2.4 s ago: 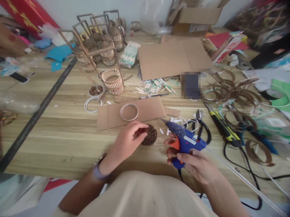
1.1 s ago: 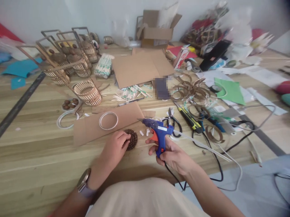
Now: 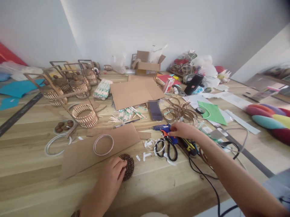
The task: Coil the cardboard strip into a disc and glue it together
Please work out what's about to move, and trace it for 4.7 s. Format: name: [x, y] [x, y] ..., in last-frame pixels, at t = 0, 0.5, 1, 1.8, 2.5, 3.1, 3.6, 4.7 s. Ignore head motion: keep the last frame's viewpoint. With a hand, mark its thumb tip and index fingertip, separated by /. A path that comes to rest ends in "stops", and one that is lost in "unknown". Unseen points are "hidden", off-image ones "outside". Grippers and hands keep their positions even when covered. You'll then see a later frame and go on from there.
left hand: [121, 166]/[127, 165] [121, 166]/[128, 165] [121, 167]/[127, 165] [121, 166]/[127, 165] [122, 167]/[128, 161] [109, 173]/[114, 177] [108, 170]/[103, 192] [119, 169]/[123, 167]
right hand: [168, 132]/[172, 133] [158, 121]/[158, 119] [157, 122]/[158, 120] [159, 122]/[161, 121] [148, 153]/[147, 154] [127, 169]/[124, 163] [123, 169]/[122, 162] [124, 167]/[123, 171]

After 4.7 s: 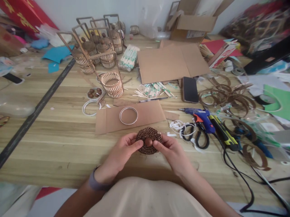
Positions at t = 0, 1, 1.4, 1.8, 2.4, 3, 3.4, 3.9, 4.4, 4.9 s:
coiled cardboard disc with bead knob: [149, 140] [151, 141] [152, 141] [153, 140] [147, 146] [149, 143] [149, 141] [149, 141] [151, 137] [151, 137]
left hand: [146, 141]/[148, 139] [149, 143]/[152, 143] [150, 142]/[152, 142] [149, 139]/[150, 139] [143, 130]/[141, 143] [151, 135]/[150, 138] [149, 135]/[150, 141] [149, 135]/[151, 142] [149, 135]/[154, 139] [147, 134]/[150, 136]
right hand: [152, 140]/[149, 143] [154, 144]/[150, 145] [161, 134]/[154, 138] [161, 134]/[153, 140] [149, 132]/[151, 146] [154, 129]/[154, 144] [154, 136]/[152, 145] [155, 136]/[153, 145] [157, 133]/[154, 142] [161, 131]/[155, 139]

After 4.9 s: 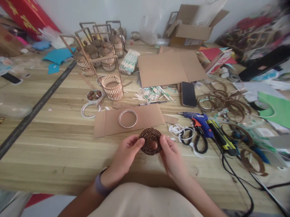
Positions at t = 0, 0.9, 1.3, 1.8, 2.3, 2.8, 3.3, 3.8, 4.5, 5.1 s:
coiled cardboard disc with bead knob: [151, 141] [149, 140] [149, 140] [150, 141] [148, 143] [151, 148] [151, 148] [151, 151] [150, 146] [150, 145]
left hand: [146, 137]/[150, 139] [148, 139]/[152, 143] [149, 139]/[152, 142] [151, 142]/[154, 143] [149, 145]/[152, 143] [149, 145]/[153, 148] [151, 150]/[155, 151] [150, 152]/[155, 153] [147, 147]/[154, 150] [146, 143]/[152, 148]
right hand: [160, 135]/[154, 143] [155, 136]/[152, 144] [156, 135]/[153, 144] [156, 139]/[153, 145] [155, 142]/[153, 149] [157, 136]/[154, 148] [159, 137]/[155, 148] [158, 143]/[155, 155] [157, 139]/[153, 150] [158, 138]/[150, 145]

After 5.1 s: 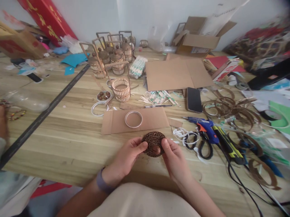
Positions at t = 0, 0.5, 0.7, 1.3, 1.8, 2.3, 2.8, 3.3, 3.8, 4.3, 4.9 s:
coiled cardboard disc with bead knob: [154, 144] [153, 142] [152, 143] [150, 143] [149, 146] [148, 148] [145, 143] [141, 137] [134, 128] [123, 95] [118, 83]
left hand: [151, 141]/[156, 147] [151, 142]/[154, 143] [151, 141]/[153, 141] [151, 145]/[151, 143] [146, 138]/[152, 145] [147, 143]/[153, 145] [143, 139]/[147, 141] [140, 137]/[142, 135] [134, 128]/[133, 127] [119, 116]/[120, 116] [122, 119]/[125, 123]
right hand: [162, 138]/[154, 144] [159, 138]/[154, 140] [156, 142]/[152, 138] [155, 142]/[152, 142] [155, 136]/[152, 143] [153, 137]/[150, 145] [149, 137]/[146, 142] [147, 130]/[143, 133] [134, 131]/[135, 126] [126, 92]/[126, 89] [119, 78]/[121, 78]

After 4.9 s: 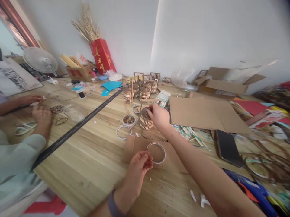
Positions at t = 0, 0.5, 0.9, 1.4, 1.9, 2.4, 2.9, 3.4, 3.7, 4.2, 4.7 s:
coiled cardboard disc with bead knob: [147, 113] [146, 114] [148, 113] [148, 113] [148, 113] [170, 107] [192, 119] [188, 118] [186, 117] [185, 122] [173, 119]
small stick basket with tall handle: [146, 121] [146, 121] [146, 121] [146, 121] [147, 120] [167, 116] [187, 129] [183, 127] [180, 126] [181, 131] [170, 128]
small cardboard piece: hidden hidden hidden hidden hidden [147, 110] [149, 111] [146, 115] [144, 118] hidden hidden
left hand: [150, 153]/[149, 156] [152, 155]/[150, 158] [151, 155]/[150, 158] [151, 154]/[150, 157] [152, 153]/[150, 156] [147, 128]/[149, 129] [147, 114]/[146, 110] unknown
right hand: [148, 110]/[150, 109] [149, 110]/[149, 109] [157, 110]/[154, 111] [157, 107]/[159, 102] [158, 102]/[155, 102] [185, 93]/[182, 92] [216, 103]/[211, 101] unknown

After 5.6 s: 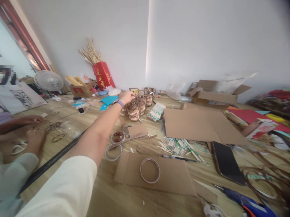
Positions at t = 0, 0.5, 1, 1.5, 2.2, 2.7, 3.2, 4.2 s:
blue hot glue gun: [247, 203] [247, 203] [247, 203] [247, 203] [247, 197] [256, 204] stops
bunch of white paper scraps: [212, 211] [212, 211] [212, 211] [212, 211] outside outside outside outside

